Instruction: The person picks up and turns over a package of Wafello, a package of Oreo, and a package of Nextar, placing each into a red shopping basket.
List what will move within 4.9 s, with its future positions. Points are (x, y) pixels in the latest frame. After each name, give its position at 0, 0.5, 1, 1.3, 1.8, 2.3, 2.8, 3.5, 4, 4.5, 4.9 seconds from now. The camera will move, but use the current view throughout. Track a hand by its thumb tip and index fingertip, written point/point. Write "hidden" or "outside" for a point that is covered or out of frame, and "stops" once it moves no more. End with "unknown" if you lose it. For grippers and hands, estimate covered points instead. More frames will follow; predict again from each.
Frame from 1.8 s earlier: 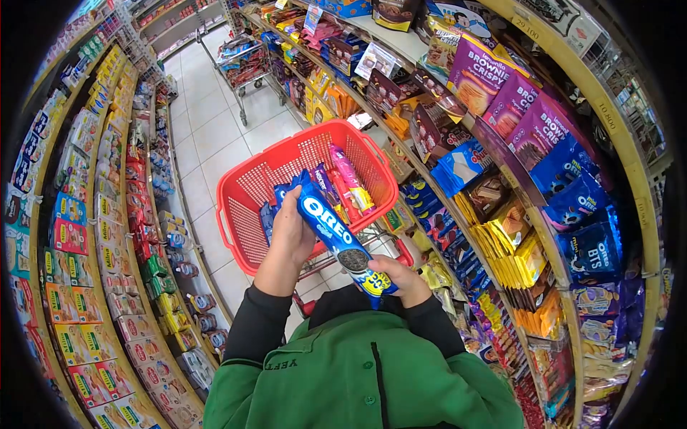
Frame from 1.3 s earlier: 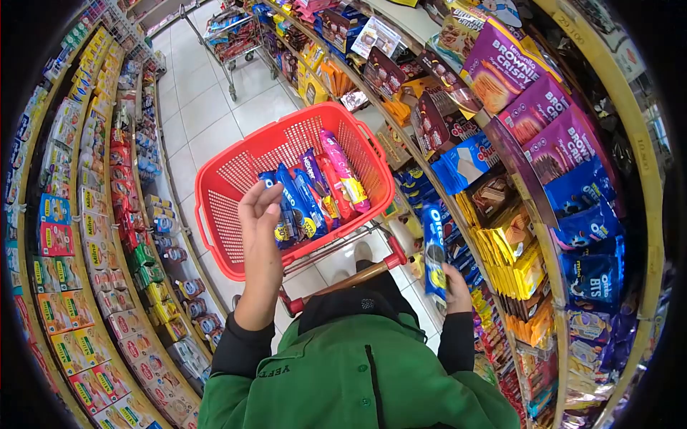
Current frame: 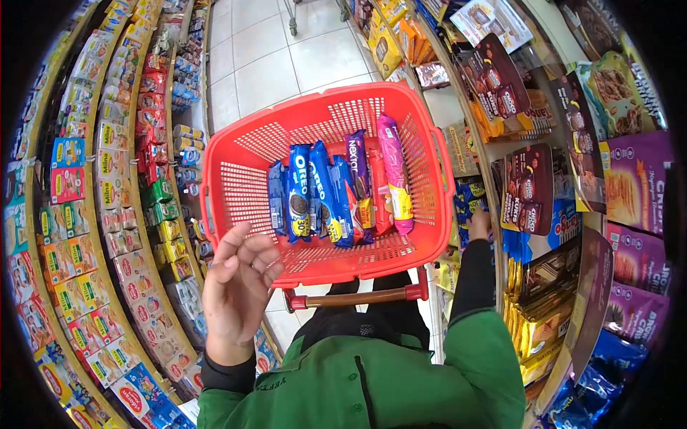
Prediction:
blue Oreo pack with yellow label: (326, 193) (326, 193) (316, 172) (330, 163) (329, 178) (333, 217) (332, 301) (326, 286) (333, 283) (338, 288) (344, 296)
left hand: (225, 259)/(243, 223) (196, 349)/(147, 329) (253, 374)/(203, 384) (257, 374)/(207, 387) (260, 366)/(214, 374) (225, 323)/(182, 296) (282, 339)/(299, 302) (268, 289)/(292, 269) (282, 280)/(307, 267) (295, 289)/(320, 278) (305, 305)/(331, 288)
right hand: (476, 207)/(477, 207) (342, 233)/(343, 213) (298, 207)/(306, 196) (322, 196)/(333, 180) (317, 197)/(328, 181) (312, 292)/(314, 247) (327, 400)/(339, 344) (350, 384)/(329, 340) (360, 382)/(346, 326) (355, 394)/(352, 327) (353, 404)/(354, 334)

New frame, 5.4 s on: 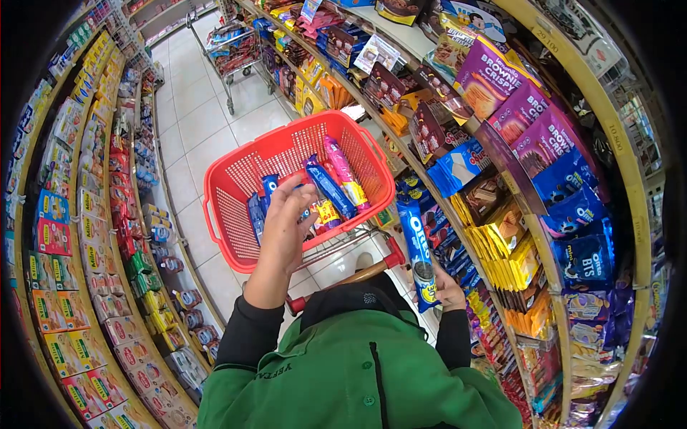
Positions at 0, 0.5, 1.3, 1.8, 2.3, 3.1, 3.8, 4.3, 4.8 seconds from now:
blue Oreo pack with yellow label: (418, 253) (420, 216) (409, 192) (408, 187) hidden hidden hidden hidden hidden
blue Oreo pack with yellow label: (272, 192) (272, 192) (272, 192) (272, 192) (272, 192) (279, 211) (356, 155) (402, 187) (395, 233)
left hand: (304, 194)/(300, 179) (285, 187)/(283, 174) (265, 183)/(264, 174) (255, 184)/(256, 172) (254, 180)/(247, 176) (283, 210)/(282, 215) (371, 230)/(357, 191) (395, 268)/(381, 215) (389, 299)/(388, 249)
right hand: (437, 296)/(421, 262) (419, 227)/(419, 220) (415, 184)/(413, 185) (408, 193)/(410, 196) (387, 243)/(394, 239) (388, 244)/(395, 241) (400, 235)/(409, 229) (416, 233)/(406, 213) (403, 243)/(393, 242)

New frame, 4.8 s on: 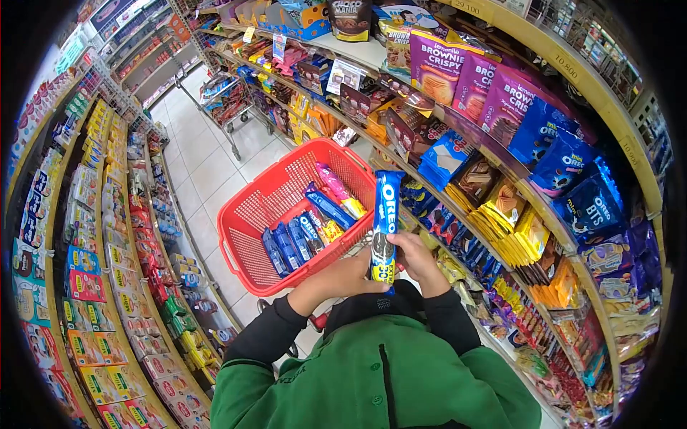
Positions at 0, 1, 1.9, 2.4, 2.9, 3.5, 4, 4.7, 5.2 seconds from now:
blue Oreo pack with yellow label: (385, 231) (427, 218) (415, 198) hidden hidden hidden hidden hidden hidden
blue Oreo pack with dark brown end: (310, 234) (310, 234) (310, 234) (310, 234) (310, 234) (311, 234) (306, 235) (304, 206) (334, 205)
left hand: (385, 290)/(379, 245) (345, 252)/(325, 215) (345, 242)/(322, 213) (316, 229)/(293, 202) (290, 203)/(286, 203) (317, 243)/(312, 248) (319, 247)/(310, 249) (309, 209)/(311, 215) (357, 240)/(340, 202)
right hand: (392, 237)/(384, 238) (433, 208)/(432, 209) (418, 199)/(423, 197) (401, 218)/(406, 215) (397, 248)/(401, 240) (399, 249)/(402, 241) (398, 249)/(401, 241) (398, 249)/(401, 243) (400, 254)/(407, 247)

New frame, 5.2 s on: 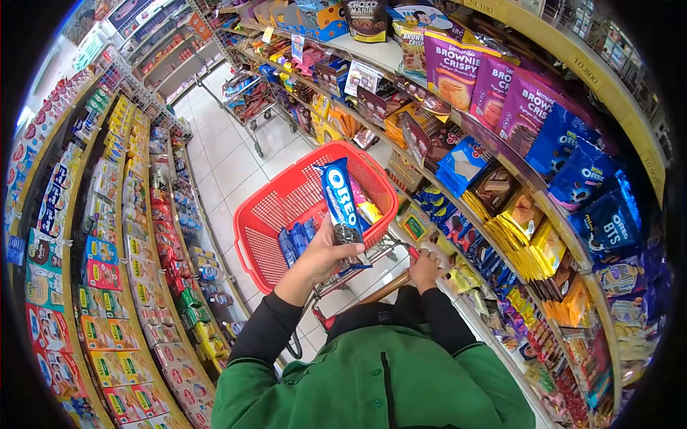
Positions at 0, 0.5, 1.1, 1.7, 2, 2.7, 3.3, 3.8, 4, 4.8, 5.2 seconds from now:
blue Oreo pack with dark brown end: (342, 212) (350, 217) (352, 224) (367, 235) (371, 238) (452, 280) (490, 274) (487, 265) (486, 264) hidden hidden
left hand: (363, 249)/(350, 209) (355, 229)/(351, 220) (352, 231)/(360, 222) (344, 228)/(380, 233) (345, 227)/(384, 237) (371, 244)/(378, 235) (352, 226)/(361, 221) (344, 220)/(352, 217) (343, 220)/(352, 216) (307, 211)/(318, 200) (289, 203)/(294, 192)
right hand: (413, 260)/(421, 253) (392, 251)/(382, 246) (387, 264)/(375, 250) (419, 267)/(403, 258) (417, 273)/(404, 262) (472, 306)/(464, 300) (496, 279)/(494, 279) (484, 269)/(489, 268) (484, 269)/(488, 271) (408, 253)/(416, 249) (410, 254)/(416, 251)

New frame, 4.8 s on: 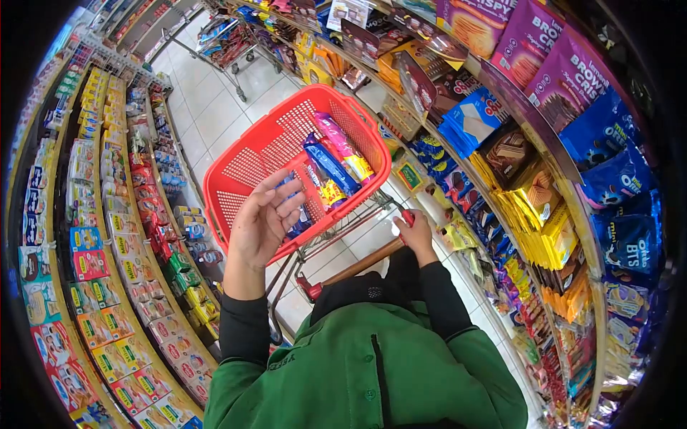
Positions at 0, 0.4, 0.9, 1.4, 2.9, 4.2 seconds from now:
blue Oreo pack with red cookie picture: (332, 167) (332, 167) (332, 165) (328, 161) (375, 264) (354, 248)
left hand: (268, 192)/(284, 173) (245, 182)/(254, 163) (334, 164)/(331, 167) (340, 158)/(340, 165) (375, 289)/(375, 244) (315, 211)/(329, 201)
right hand: (401, 218)/(411, 213) (403, 218)/(411, 215) (405, 218)/(412, 214) (406, 217)/(412, 213) (407, 316)/(389, 283) (397, 288)/(390, 267)

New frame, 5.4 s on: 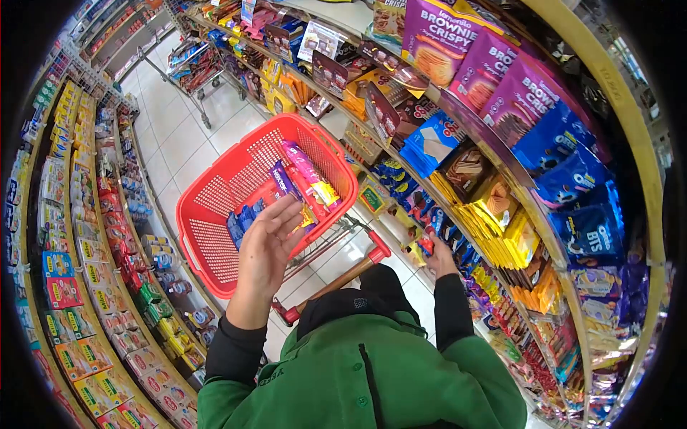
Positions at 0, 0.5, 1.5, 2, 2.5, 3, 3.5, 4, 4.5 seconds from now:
blue Oreo pack with red cookie picture: (425, 238) (421, 212) hidden hidden hidden hidden hidden hidden hidden
blue Oreo pack with dark cookie picture: (261, 209) (261, 209) (261, 209) (262, 216) (264, 223) (265, 229) (254, 206) (237, 166) (309, 245)
left hand: (275, 220)/(289, 199) (260, 207)/(275, 192) (187, 221)/(182, 208) (191, 223)/(186, 212) (181, 226)/(174, 216) (189, 224)/(181, 214) (188, 222)/(181, 211) (208, 209)/(194, 200) (283, 240)/(291, 222)
right hand: (432, 232)/(429, 234) (428, 227)/(430, 209) (362, 186)/(365, 176) (288, 165)/(291, 157) (292, 206)/(296, 201) (274, 234)/(282, 228) (268, 234)/(277, 232) (248, 190)/(252, 170) (350, 287)/(362, 255)

